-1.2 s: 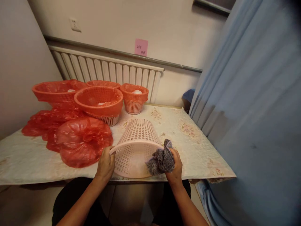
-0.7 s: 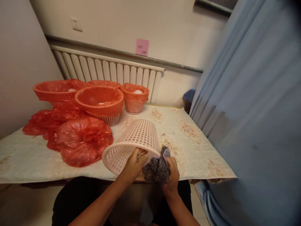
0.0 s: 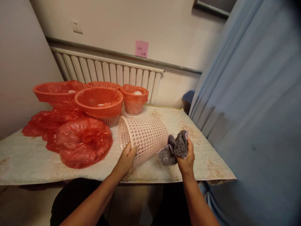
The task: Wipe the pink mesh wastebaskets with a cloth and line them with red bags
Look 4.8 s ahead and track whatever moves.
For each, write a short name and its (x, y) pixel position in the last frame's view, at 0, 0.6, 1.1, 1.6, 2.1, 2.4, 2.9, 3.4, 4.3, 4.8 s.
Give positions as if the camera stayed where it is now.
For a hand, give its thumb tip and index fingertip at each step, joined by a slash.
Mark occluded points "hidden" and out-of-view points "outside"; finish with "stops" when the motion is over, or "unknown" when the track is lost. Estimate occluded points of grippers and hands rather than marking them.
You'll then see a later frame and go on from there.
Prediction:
pink mesh wastebasket: (142, 138) (141, 134) (145, 143) (142, 137) (141, 144) (146, 146) (144, 142) (138, 144) (140, 135) (136, 144)
gray cleaning cloth: (174, 148) (149, 143) (165, 139) (153, 151) (155, 137) (172, 140) (159, 150) (149, 143) (148, 151) (149, 141)
left hand: (137, 145)/(140, 143) (136, 150)/(139, 147) (137, 154)/(138, 157) (136, 155)/(139, 155) (136, 167)/(137, 169) (137, 171)/(140, 170) (135, 150)/(140, 146) (135, 160)/(139, 154) (135, 163)/(140, 157) (140, 166)/(145, 161)
right hand: (176, 149)/(187, 137) (144, 142)/(141, 131) (166, 137)/(164, 128) (151, 150)/(151, 142) (154, 135)/(151, 125) (175, 139)/(176, 131) (158, 152)/(158, 142) (148, 141)/(144, 130) (140, 157)/(141, 146) (143, 140)/(140, 128)

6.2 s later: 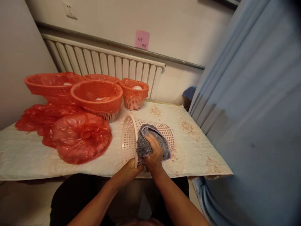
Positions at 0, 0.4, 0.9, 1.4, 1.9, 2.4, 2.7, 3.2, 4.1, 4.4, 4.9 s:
pink mesh wastebasket: (141, 135) (139, 141) (143, 141) (147, 140) (138, 139) (140, 138) (145, 141) (143, 136) (140, 138) (145, 140) (144, 136)
gray cleaning cloth: (151, 142) (152, 137) (157, 135) (170, 146) (151, 143) (153, 140) (168, 134) (156, 149) (152, 140) (169, 133) (155, 148)
left hand: (147, 165)/(150, 160) (151, 172)/(153, 161) (153, 159)/(152, 146) (153, 163)/(155, 149) (143, 177)/(151, 169) (155, 165)/(154, 150) (153, 167)/(155, 150) (149, 165)/(153, 155) (154, 164)/(155, 147) (151, 167)/(155, 149) (149, 167)/(154, 153)
right hand: (146, 146)/(144, 135) (147, 137)/(144, 126) (157, 137)/(152, 126) (171, 148)/(174, 140) (148, 142)/(147, 132) (151, 143)/(147, 131) (171, 136)/(168, 128) (155, 152)/(155, 144) (151, 143)/(146, 132) (172, 135)/(170, 127) (154, 152)/(153, 143)

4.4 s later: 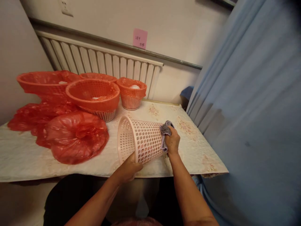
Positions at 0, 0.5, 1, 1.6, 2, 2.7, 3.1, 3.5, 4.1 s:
pink mesh wastebasket: (141, 139) (140, 135) (135, 143) (139, 142) (141, 140) (134, 141) (135, 139) (141, 140) (135, 136)
gray cleaning cloth: (166, 132) (151, 148) (145, 135) (159, 132) (162, 144) (144, 136) (147, 139) (171, 138) (145, 141)
left hand: (147, 166)/(151, 148) (145, 166)/(150, 152) (140, 177)/(151, 166) (147, 169)/(151, 151) (141, 171)/(151, 156) (135, 177)/(147, 166) (144, 167)/(148, 156) (141, 172)/(149, 156) (136, 175)/(143, 168)
right hand: (169, 134)/(166, 126) (150, 151)/(149, 142) (142, 136)/(138, 126) (161, 134)/(158, 125) (163, 146)/(164, 138) (141, 138)/(138, 126) (148, 141)/(143, 130) (173, 138)/(174, 130) (143, 142)/(140, 131)

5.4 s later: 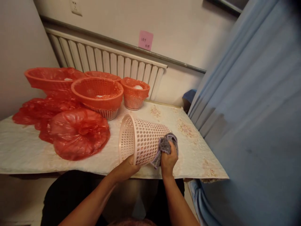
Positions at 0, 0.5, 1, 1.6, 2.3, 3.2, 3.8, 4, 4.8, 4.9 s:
pink mesh wastebasket: (142, 139) (136, 138) (138, 139) (141, 142) hidden (142, 140) (136, 140) (137, 139) (141, 136) (140, 134)
gray cleaning cloth: (165, 147) (147, 141) (149, 143) (168, 146) (146, 148) (158, 152) (148, 141) (148, 143) (152, 152) (147, 152)
left hand: (148, 164)/(152, 154) (136, 177)/(146, 168) (146, 172)/(151, 162) (140, 175)/(153, 164) unknown
right hand: (167, 149)/(168, 140) (145, 142)/(143, 131) (150, 146)/(146, 134) (169, 149)/(170, 140) (144, 152)/(142, 142) (159, 154)/(161, 146) (146, 143)/(144, 131) (148, 149)/(144, 135) (154, 154)/(157, 145) (147, 155)/(148, 145)

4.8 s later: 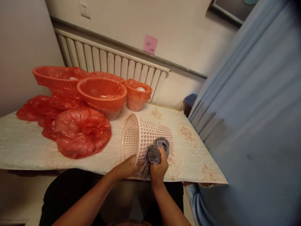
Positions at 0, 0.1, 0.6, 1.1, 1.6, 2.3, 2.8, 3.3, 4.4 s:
pink mesh wastebasket: (143, 137) (143, 135) (140, 139) (143, 139) (144, 135) (141, 135) (144, 144) hidden (154, 147)
gray cleaning cloth: (154, 153) (149, 153) (151, 141) (167, 135) (152, 151) (150, 145) (170, 144) (151, 159) (179, 160)
left hand: (144, 168)/(152, 160) (144, 172)/(151, 165) (144, 173)/(150, 164) (147, 162)/(151, 151) (146, 164)/(153, 155) (143, 168)/(150, 162) (143, 176)/(152, 167) unknown
right hand: (156, 155)/(159, 146) (149, 156)/(151, 146) (150, 144)/(148, 132) (169, 135)/(168, 127) (152, 154)/(154, 144) (150, 149)/(147, 137) (172, 142)/(173, 135) (155, 157)/(159, 145) (184, 155)/(187, 149)

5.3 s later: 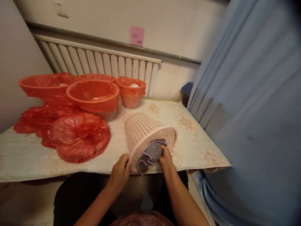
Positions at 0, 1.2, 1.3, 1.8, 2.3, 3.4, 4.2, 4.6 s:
gray cleaning cloth: (151, 154) (142, 152) (141, 153) (134, 159) (145, 152) (144, 152) (151, 149) (135, 153)
left hand: (131, 160)/(132, 162) (129, 165)/(129, 167) (129, 168)/(129, 165) (127, 163)/(128, 162) (135, 165)/(134, 165) (138, 155)/(139, 154) (141, 167)/(140, 168) (133, 165)/(134, 166)
right hand: (160, 143)/(159, 142) (143, 158)/(139, 150) (143, 159)/(138, 150) (135, 158)/(130, 151) (147, 153)/(143, 146) (143, 151)/(139, 146) (151, 152)/(146, 147) (136, 157)/(132, 149)

